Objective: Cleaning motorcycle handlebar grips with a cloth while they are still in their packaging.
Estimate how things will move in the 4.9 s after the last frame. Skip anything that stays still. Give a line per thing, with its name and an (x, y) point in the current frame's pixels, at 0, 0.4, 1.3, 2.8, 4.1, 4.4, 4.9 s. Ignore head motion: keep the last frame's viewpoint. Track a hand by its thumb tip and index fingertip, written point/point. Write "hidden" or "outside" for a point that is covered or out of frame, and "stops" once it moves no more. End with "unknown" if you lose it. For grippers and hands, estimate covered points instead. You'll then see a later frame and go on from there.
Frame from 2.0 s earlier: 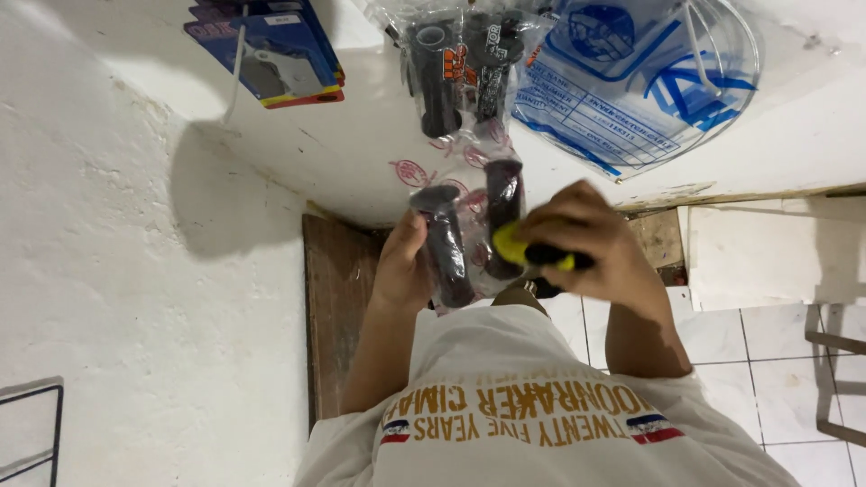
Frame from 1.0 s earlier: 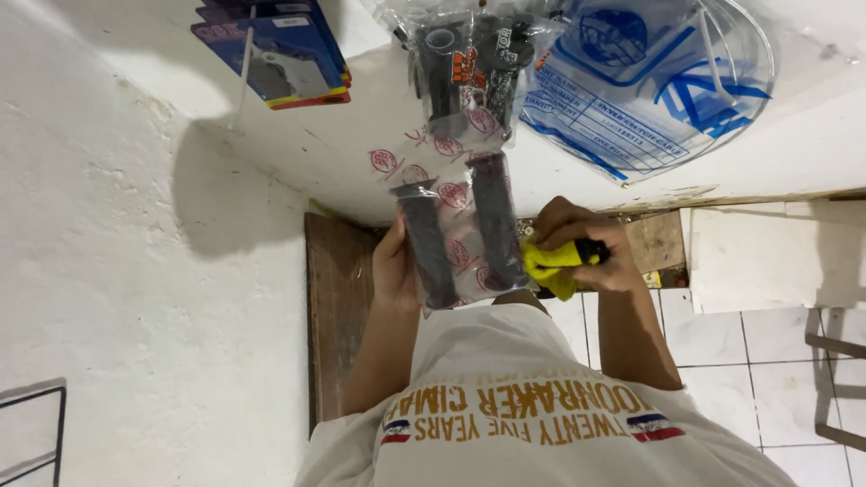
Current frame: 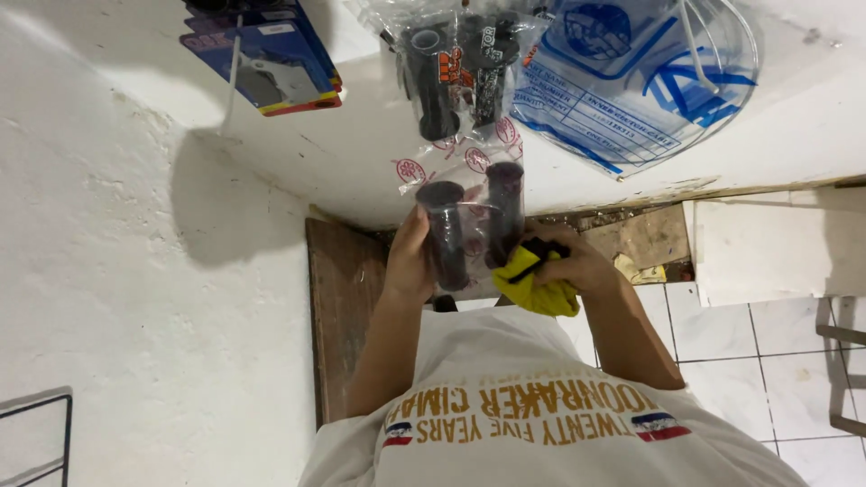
black handlebar grips in clear bag with red print: (471, 216) (517, 189) (466, 225) (490, 243) (464, 241) (451, 224) (514, 197)
yellow cloth with black trim: (536, 280) (529, 272) (520, 217) (529, 259) (532, 221) (571, 252) (580, 230)
left hand: (420, 208)/(453, 183) (438, 210)/(439, 184) (470, 275)/(473, 213) (478, 273)/(476, 200) (441, 277)/(461, 223) (419, 255)/(454, 185) (528, 240)/(522, 195)
right hand: (544, 285)/(518, 255) (528, 272)/(519, 243) (512, 234)/(519, 196) (537, 276)/(517, 244) (533, 245)/(518, 210) (577, 265)/(555, 241) (590, 228)/(601, 188)

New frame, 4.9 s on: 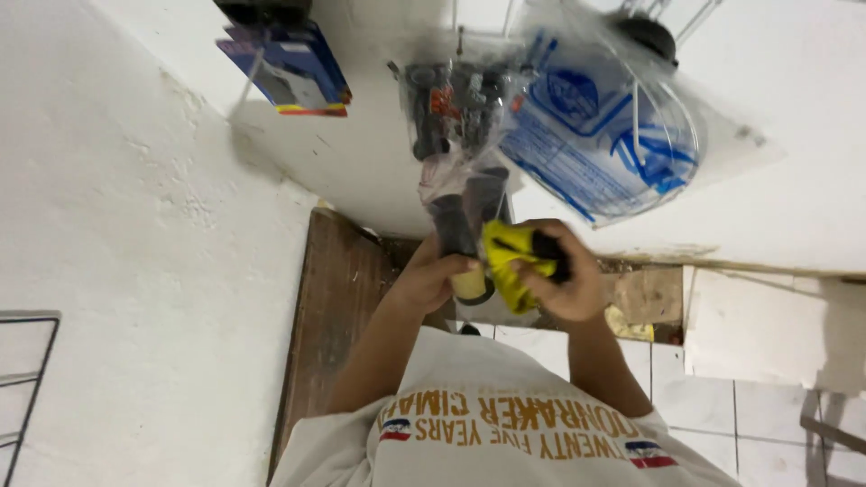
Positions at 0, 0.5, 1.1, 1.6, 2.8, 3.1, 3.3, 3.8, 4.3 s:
black handlebar grips in clear bag with red print: (468, 223) (468, 239) (477, 232) (483, 226) (476, 251) (460, 252) (466, 261) (466, 260) (445, 232)
yellow cloth with black trim: (517, 262) (504, 274) (550, 263) (494, 268) (512, 258) (494, 292) (504, 260) (503, 257) (505, 317)
left hand: (472, 264)/(479, 223) (463, 282)/(479, 236) (469, 251)/(476, 224) (459, 249)/(473, 236) (442, 256)/(479, 241) (428, 251)/(466, 247) (441, 262)/(479, 248) (439, 257)/(477, 243) (402, 235)/(433, 222)
right hand: (526, 262)/(540, 228) (499, 285)/(507, 251) (541, 263)/(563, 237) (487, 280)/(492, 244) (508, 251)/(516, 230) (485, 291)/(504, 271) (501, 257)/(507, 237) (497, 256)/(505, 238) (510, 310)/(507, 275)

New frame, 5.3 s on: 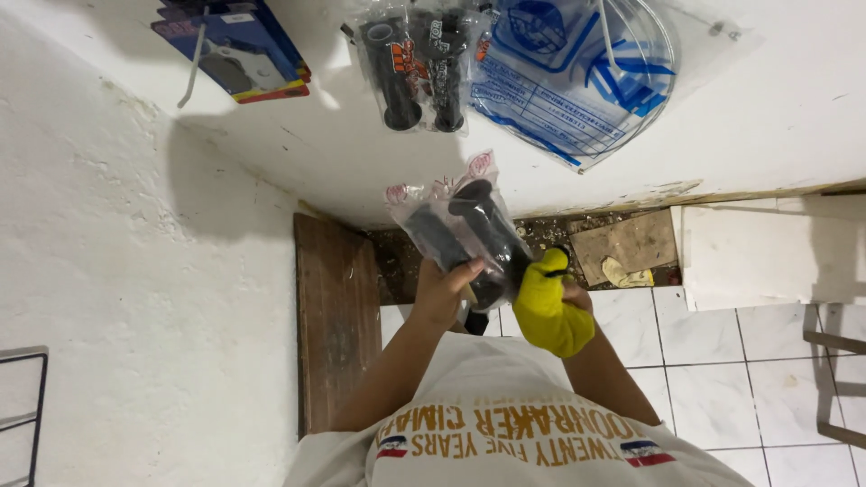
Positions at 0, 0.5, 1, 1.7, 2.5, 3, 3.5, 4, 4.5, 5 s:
black handlebar grips in clear bag with red print: (464, 237) (450, 229) (473, 238) (441, 224) (435, 234) (423, 231) (431, 227) (464, 228) (451, 232) (463, 221)
yellow cloth with black trim: (548, 306) (545, 279) (544, 238) (502, 257) (494, 261) (497, 287) (486, 283) (511, 244) (518, 246) (502, 274)
left hand: (478, 264)/(470, 232) (472, 240)/(470, 207) (496, 267)/(489, 242) (454, 248)/(447, 217) (445, 257)/(443, 236) (435, 243)/(431, 232) (441, 245)/(437, 230) (467, 263)/(466, 249) (459, 250)/(454, 237) (455, 246)/(469, 229)
right hand: (560, 284)/(530, 267) (551, 269)/(522, 251) (534, 240)/(553, 220) (504, 257)/(515, 225) (496, 274)/(500, 235) (490, 300)/(492, 270) (479, 298)/(483, 277) (495, 263)/(504, 236) (506, 271)/(511, 236) (511, 277)/(515, 240)

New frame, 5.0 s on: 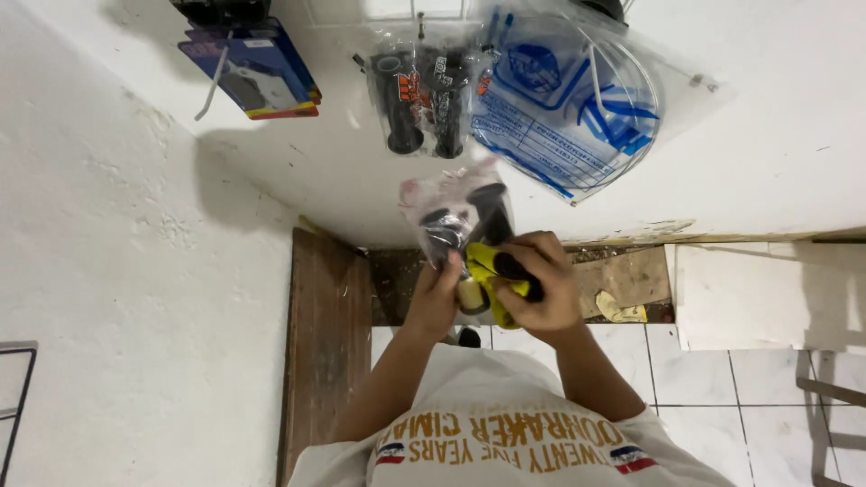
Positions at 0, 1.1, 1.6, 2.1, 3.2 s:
black handlebar grips in clear bag with red print: (463, 230) (476, 250) (472, 280) (477, 276) (431, 238)
yellow cloth with black trim: (498, 280) (528, 300) (519, 283) (562, 243) (465, 310)
left hand: (454, 253)/(468, 238) (459, 290)/(458, 230) (449, 290)/(472, 245) (444, 264)/(470, 244) (417, 237)/(423, 240)
right hand: (507, 284)/(511, 248) (533, 300)/(524, 261) (510, 287)/(508, 254) (560, 246)/(569, 220) (460, 323)/(455, 296)

